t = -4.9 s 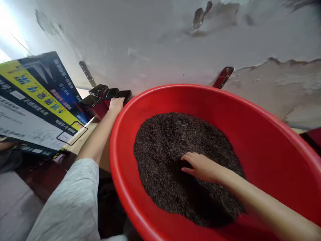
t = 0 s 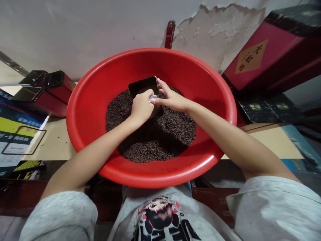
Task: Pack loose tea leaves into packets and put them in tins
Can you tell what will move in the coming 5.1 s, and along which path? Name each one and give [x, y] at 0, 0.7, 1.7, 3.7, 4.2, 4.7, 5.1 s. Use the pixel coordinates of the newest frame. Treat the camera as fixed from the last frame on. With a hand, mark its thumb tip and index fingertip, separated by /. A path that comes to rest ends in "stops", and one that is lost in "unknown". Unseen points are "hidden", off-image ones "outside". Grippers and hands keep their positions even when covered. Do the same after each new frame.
pink rectangular tea tin: [145, 97] [143, 91] [149, 95] [154, 114] [157, 112] [158, 98] [152, 93]
clear plastic liner bag: [153, 98] [150, 89] [163, 97] [156, 104] [161, 102] [160, 86] [154, 84]
left hand: [152, 98]/[151, 102] [150, 87]/[136, 67] [159, 98]/[150, 99] [139, 96]/[142, 92] [148, 116]/[154, 89] [147, 111]/[151, 79] [147, 107]/[140, 87]
right hand: [153, 101]/[150, 76] [162, 80]/[163, 86] [160, 90]/[165, 96] [164, 83]/[165, 90] [159, 86]/[164, 90] [166, 74]/[167, 79] [168, 84]/[173, 87]

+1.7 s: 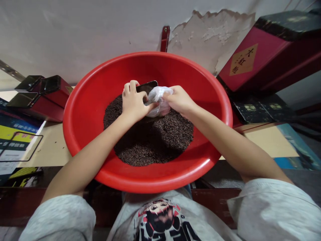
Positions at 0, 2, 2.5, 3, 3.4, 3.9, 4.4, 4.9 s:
pink rectangular tea tin: [146, 99] [152, 118] [155, 115] [155, 102] [149, 97] [151, 99] [149, 94] [145, 94]
clear plastic liner bag: [160, 100] [153, 108] [158, 105] [156, 90] [151, 88] [151, 91] [148, 86] [143, 83]
left hand: [156, 102]/[147, 103] [136, 100]/[139, 96] [146, 119]/[151, 93] [144, 115]/[147, 84] [144, 111]/[137, 91] [147, 114]/[143, 104] [143, 106]/[139, 108] [142, 105]/[135, 103]
right hand: [157, 94]/[161, 100] [160, 87]/[161, 93] [156, 90]/[160, 94] [162, 79]/[163, 83] [164, 88]/[169, 91] [162, 93]/[163, 93] [163, 94]/[162, 89] [154, 96]/[163, 91]

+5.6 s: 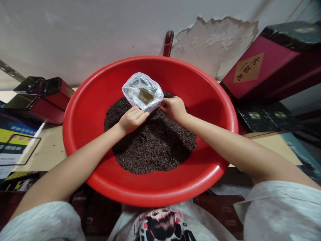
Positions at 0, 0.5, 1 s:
pink rectangular tea tin: [145, 99] [142, 100] [150, 118]
clear plastic liner bag: [142, 92] [140, 94] [150, 114]
left hand: [148, 115]/[147, 116] [149, 117]/[148, 114] [132, 92]/[141, 98]
right hand: [161, 105]/[161, 107] [159, 110]/[157, 111] [156, 90]/[154, 93]

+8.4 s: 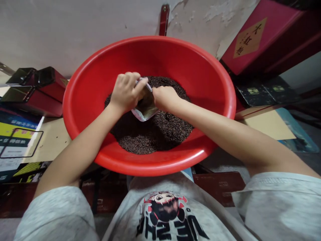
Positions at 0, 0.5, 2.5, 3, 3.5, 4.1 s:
pink rectangular tea tin: [144, 104] [141, 99] [167, 83] [166, 88] [172, 91] [173, 94]
clear plastic liner bag: [144, 102] [140, 97] [153, 87] [159, 94] stops
left hand: [142, 93]/[144, 84] [136, 111]/[136, 115] [150, 92]/[150, 91] [124, 97]/[117, 91] [141, 78]/[139, 75] [142, 94]/[141, 95]
right hand: [154, 96]/[154, 96] [157, 98]/[154, 94] [159, 100]/[163, 88] [172, 78]/[185, 77] [172, 83]/[184, 85] [176, 86]/[185, 91]

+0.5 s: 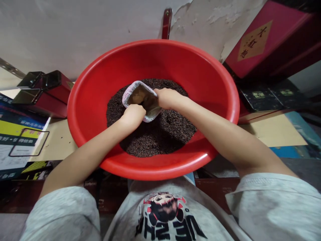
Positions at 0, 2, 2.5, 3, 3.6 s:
pink rectangular tea tin: [143, 102] [169, 86] [168, 90] [174, 94] [175, 96]
clear plastic liner bag: [141, 100] [154, 90] [161, 97] stops
left hand: [137, 114]/[137, 118] [152, 94]/[152, 93] [127, 99]/[120, 93] [144, 81]/[142, 77] [144, 97]/[143, 98]
right hand: [159, 101]/[155, 97] [160, 103]/[165, 91] [174, 80]/[188, 79] [175, 86]/[186, 88] [178, 89]/[188, 94]

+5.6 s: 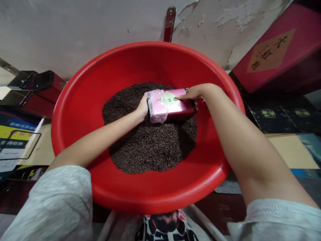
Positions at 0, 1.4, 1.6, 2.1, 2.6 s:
left hand: [150, 93]/[155, 97] [150, 91]/[157, 96] [124, 110]/[119, 109] [126, 118]/[127, 122] [148, 89]/[160, 94]

